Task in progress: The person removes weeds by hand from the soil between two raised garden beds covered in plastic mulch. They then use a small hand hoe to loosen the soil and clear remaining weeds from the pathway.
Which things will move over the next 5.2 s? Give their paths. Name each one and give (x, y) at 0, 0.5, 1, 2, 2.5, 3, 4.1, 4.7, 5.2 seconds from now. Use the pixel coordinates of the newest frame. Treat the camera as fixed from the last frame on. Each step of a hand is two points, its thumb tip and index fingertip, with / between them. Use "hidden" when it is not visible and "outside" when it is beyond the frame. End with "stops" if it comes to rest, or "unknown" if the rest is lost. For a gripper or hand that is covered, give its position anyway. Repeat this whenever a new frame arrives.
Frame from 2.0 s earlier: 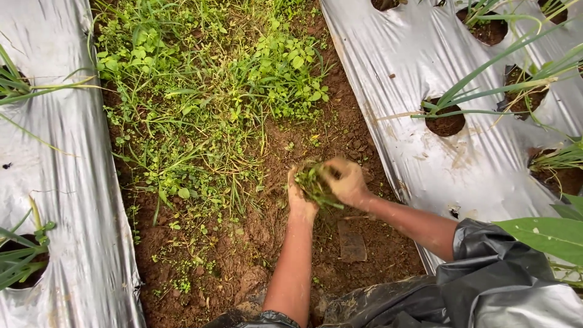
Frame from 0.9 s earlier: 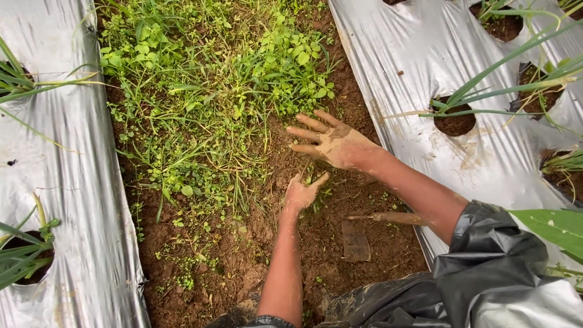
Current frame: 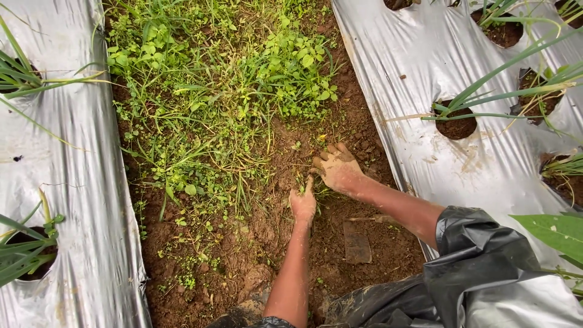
small hand hoe with wooden handle: (367, 220) (367, 220) (367, 220) (367, 220) (367, 220) (367, 220) (371, 101) (359, 125) (351, 122)
bunch of muddy uprooted weeds: (312, 190) (310, 189) (305, 197) (292, 199) (286, 199) (308, 197) (321, 215) stops
left hand: (313, 178)/(297, 189) (307, 174)/(303, 190) (304, 186)/(292, 208) (288, 191)/(289, 208) (285, 189)/(283, 209) (288, 183)/(305, 185) (346, 223)/(333, 196) (336, 224)/(335, 190) (335, 224)/(334, 190)
right hand: (338, 139)/(337, 151) (307, 183)/(308, 183) (299, 158)/(300, 147) (284, 153)/(281, 153) (295, 149)/(296, 150) (310, 166)/(305, 164) (368, 117)/(368, 127) (356, 134)/(356, 143) (352, 127)/(347, 141)

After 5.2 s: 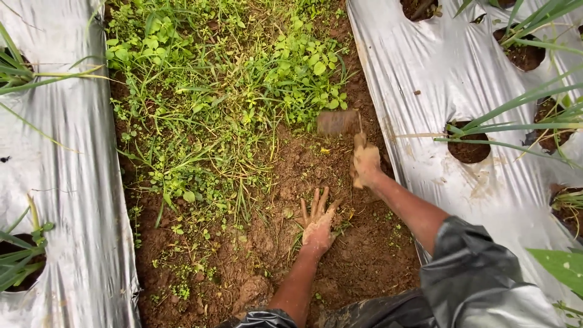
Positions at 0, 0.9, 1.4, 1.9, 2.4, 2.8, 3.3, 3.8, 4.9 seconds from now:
small hand hoe with wooden handle: (359, 131) (356, 150) (345, 135) (371, 124) (313, 149) (276, 188) stops
right hand: (360, 137)/(353, 151) (354, 161)/(353, 174) (347, 141)/(347, 155) (371, 132)/(369, 147) (319, 161)/(320, 169) (293, 162)/(296, 160) (316, 134)/(314, 133) (349, 144)/(354, 144) (339, 162)/(345, 149)

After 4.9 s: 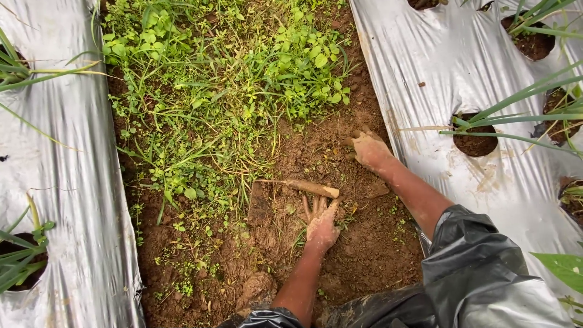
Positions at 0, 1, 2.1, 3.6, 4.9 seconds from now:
right hand: (342, 157)/(347, 143) (357, 139)/(362, 139) (359, 138)/(361, 139) (335, 137)/(335, 134) (295, 132)/(306, 131)

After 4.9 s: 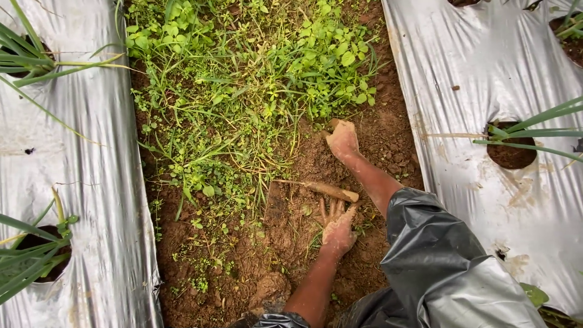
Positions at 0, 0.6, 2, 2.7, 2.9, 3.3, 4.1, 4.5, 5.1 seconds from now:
small hand hoe with wooden handle: (297, 184) (297, 184) (297, 184) (297, 184) (297, 184) (297, 184) (358, 164) (363, 146) (342, 140)
bunch of muddy uprooted weeds: (342, 230) (342, 230) (346, 217) (379, 191) (368, 181) (289, 164) (243, 234) (264, 226) (264, 226)
left hand: (357, 237)/(356, 203) (357, 237)/(359, 204) (350, 235)/(350, 205) (402, 201)/(382, 185) (376, 168)/(370, 181) (319, 176)/(289, 177) (240, 257)/(270, 238) (260, 233)/(290, 221) (262, 234)/(286, 217)
right hand: (316, 133)/(327, 132) (358, 143)/(362, 140) (360, 176)/(355, 171) (426, 156)/(424, 151) (397, 177)/(396, 171) (352, 194)/(344, 192) (374, 191)/(373, 195) (360, 159)/(364, 174) (333, 160)/(329, 167)

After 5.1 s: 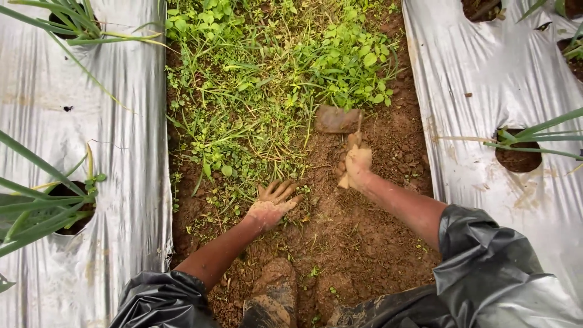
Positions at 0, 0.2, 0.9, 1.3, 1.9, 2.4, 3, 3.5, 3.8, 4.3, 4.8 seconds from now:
small hand hoe with wooden handle: (355, 133) (341, 141) (346, 138) (350, 131) (335, 138) (338, 132) (332, 140) (341, 138) (380, 138) (379, 143) (377, 143)
long green grass stalk: hidden hidden hidden hidden hidden hidden hidden hidden (315, 127) (325, 135) (343, 179)
left hand: (273, 212)/(298, 198) (274, 211)/(301, 195) (278, 208)/(302, 195) (279, 209)/(302, 196) (277, 208)/(300, 194) (278, 207)/(302, 195) (280, 208)/(300, 195) (281, 218)/(300, 195) (308, 207)/(308, 177) (315, 159)/(309, 151) (309, 194)/(309, 192)
right hand: (349, 145)/(344, 152) (343, 150)/(338, 158) (342, 147)/(339, 155) (344, 142)/(341, 151) (335, 147)/(333, 155) (335, 143)/(333, 150) (334, 149)/(334, 156) (340, 145)/(340, 155) (374, 141)/(371, 151) (375, 150)/(375, 161) (373, 153)/(372, 163)

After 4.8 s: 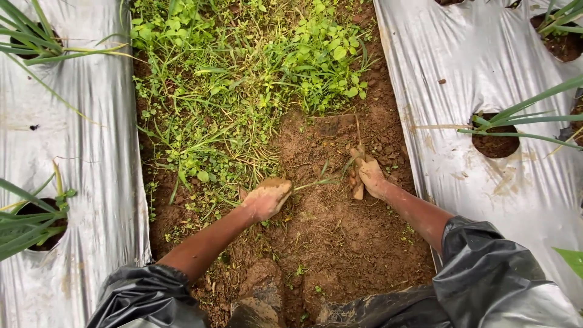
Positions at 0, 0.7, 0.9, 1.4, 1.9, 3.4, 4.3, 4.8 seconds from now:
long green grass stalk: (321, 179) (307, 217) (307, 217) (307, 217) (307, 217) hidden hidden hidden
small leafy weed tuft: hidden (266, 161) (268, 159) (257, 165) (274, 190) (294, 209) (292, 204) (292, 204)
left hand: (288, 196)/(289, 194) (275, 179)/(279, 150) (266, 172)/(278, 153) (255, 158)/(258, 155) (281, 204)/(291, 201) (286, 228)/(283, 215) (276, 144)/(280, 155) (279, 172)/(278, 163)

